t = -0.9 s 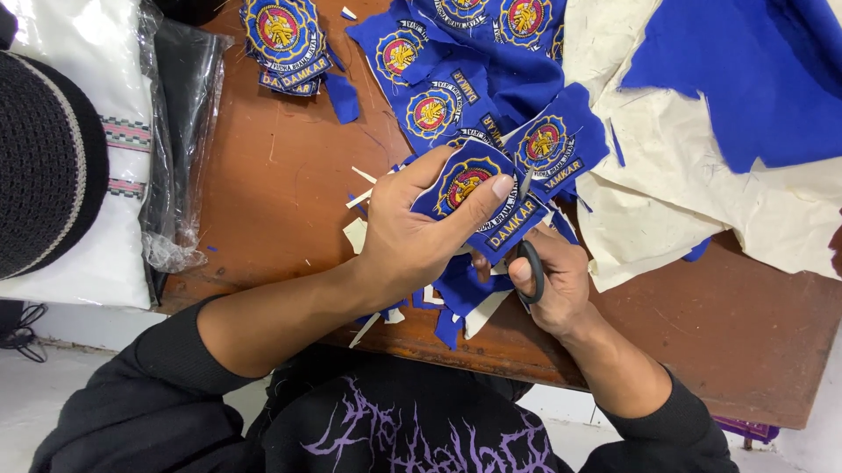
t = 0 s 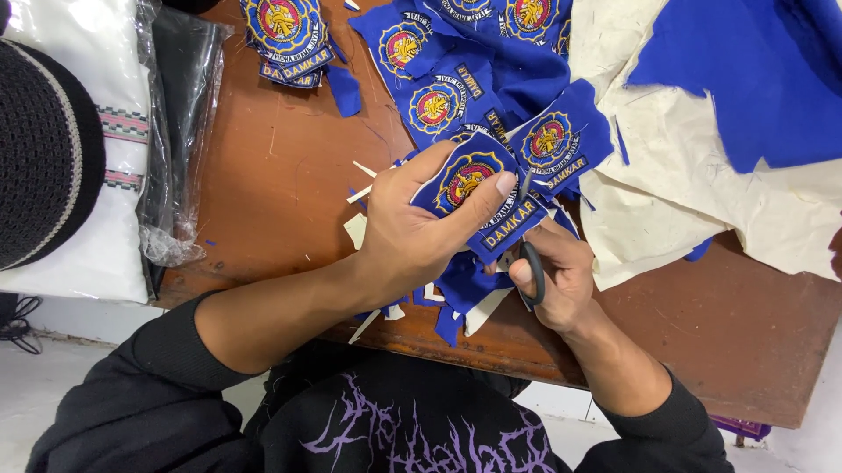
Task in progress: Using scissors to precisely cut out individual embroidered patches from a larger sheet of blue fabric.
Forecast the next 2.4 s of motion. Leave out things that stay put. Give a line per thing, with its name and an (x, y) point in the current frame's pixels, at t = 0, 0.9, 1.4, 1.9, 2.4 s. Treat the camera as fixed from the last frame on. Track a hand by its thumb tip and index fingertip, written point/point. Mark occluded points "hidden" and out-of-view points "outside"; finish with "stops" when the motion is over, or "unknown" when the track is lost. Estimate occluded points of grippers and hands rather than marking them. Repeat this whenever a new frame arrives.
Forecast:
right hand: (514, 267)/(492, 262) (517, 264)/(497, 274) stops

